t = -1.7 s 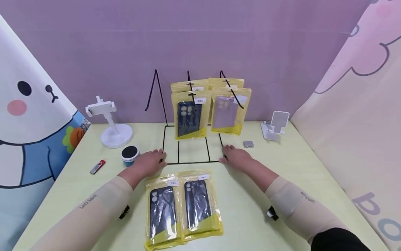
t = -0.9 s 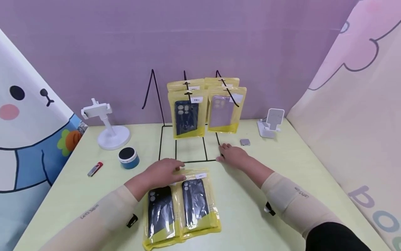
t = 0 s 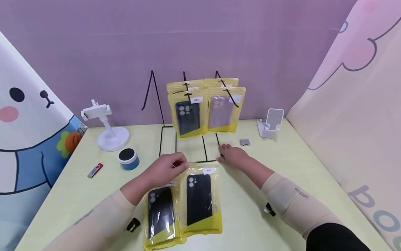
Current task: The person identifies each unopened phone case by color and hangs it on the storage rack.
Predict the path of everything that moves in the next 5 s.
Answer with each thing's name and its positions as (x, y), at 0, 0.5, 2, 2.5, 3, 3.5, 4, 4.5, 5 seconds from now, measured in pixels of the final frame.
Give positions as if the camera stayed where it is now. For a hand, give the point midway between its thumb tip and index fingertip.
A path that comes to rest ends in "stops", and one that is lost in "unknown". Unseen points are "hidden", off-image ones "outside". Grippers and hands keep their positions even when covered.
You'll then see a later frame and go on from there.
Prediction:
black phone case in yellow pouch: (200, 197) (194, 183) (150, 135) (150, 132) (149, 121) (152, 113) (152, 111) stops
left hand: (186, 168) (179, 159) (125, 112) (128, 107) (129, 97) (133, 90) (133, 89) (133, 87) (114, 89)

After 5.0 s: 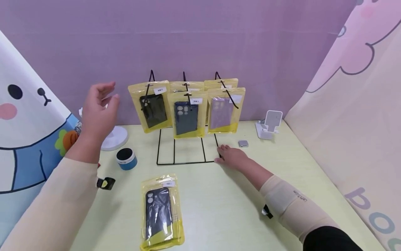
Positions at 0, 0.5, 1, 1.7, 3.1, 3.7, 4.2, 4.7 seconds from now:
black phone case in yellow pouch: (159, 212) (159, 212) (159, 212) (160, 213) (158, 171) (151, 143) (152, 135) (149, 126)
left hand: (114, 88) (126, 131) (150, 179) (148, 186) (139, 147) (130, 118) (132, 110) (135, 104)

